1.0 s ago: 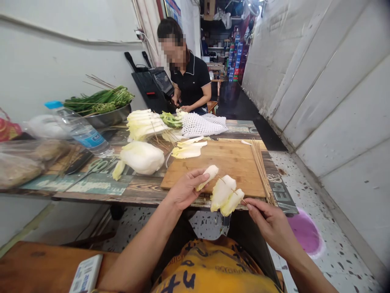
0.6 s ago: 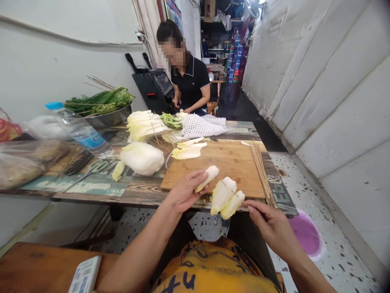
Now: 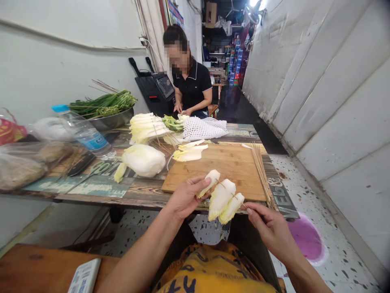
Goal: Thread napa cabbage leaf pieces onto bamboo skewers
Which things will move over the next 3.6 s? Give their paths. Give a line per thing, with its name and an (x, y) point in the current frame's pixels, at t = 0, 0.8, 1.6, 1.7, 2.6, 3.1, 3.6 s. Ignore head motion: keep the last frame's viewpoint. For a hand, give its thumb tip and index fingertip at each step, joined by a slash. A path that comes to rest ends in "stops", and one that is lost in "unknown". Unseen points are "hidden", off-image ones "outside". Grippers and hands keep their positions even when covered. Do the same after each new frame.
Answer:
bamboo skewer with cabbage leaves: (226, 202) (226, 190) (225, 178) (225, 178) (218, 172) (232, 197) (229, 198)
small napa cabbage leaf piece: (209, 182) (213, 176) (214, 170) (214, 170) (206, 166) (221, 180) (218, 188)
pale napa cabbage leaf piece: (188, 155) (188, 155) (188, 155) (188, 155) (188, 155) (194, 153) (198, 151)
left hand: (214, 181)/(216, 179) (202, 172)/(201, 166) (216, 197)/(219, 182) (215, 197)/(218, 182) (212, 195)/(213, 176) (193, 160)/(197, 154) (193, 152)/(196, 151)
right hand: (247, 210)/(239, 208) (246, 204)/(240, 202) (245, 206)/(237, 200) (244, 205)/(236, 198) (225, 193)/(220, 187) (248, 202)/(242, 196) (244, 205)/(237, 202)

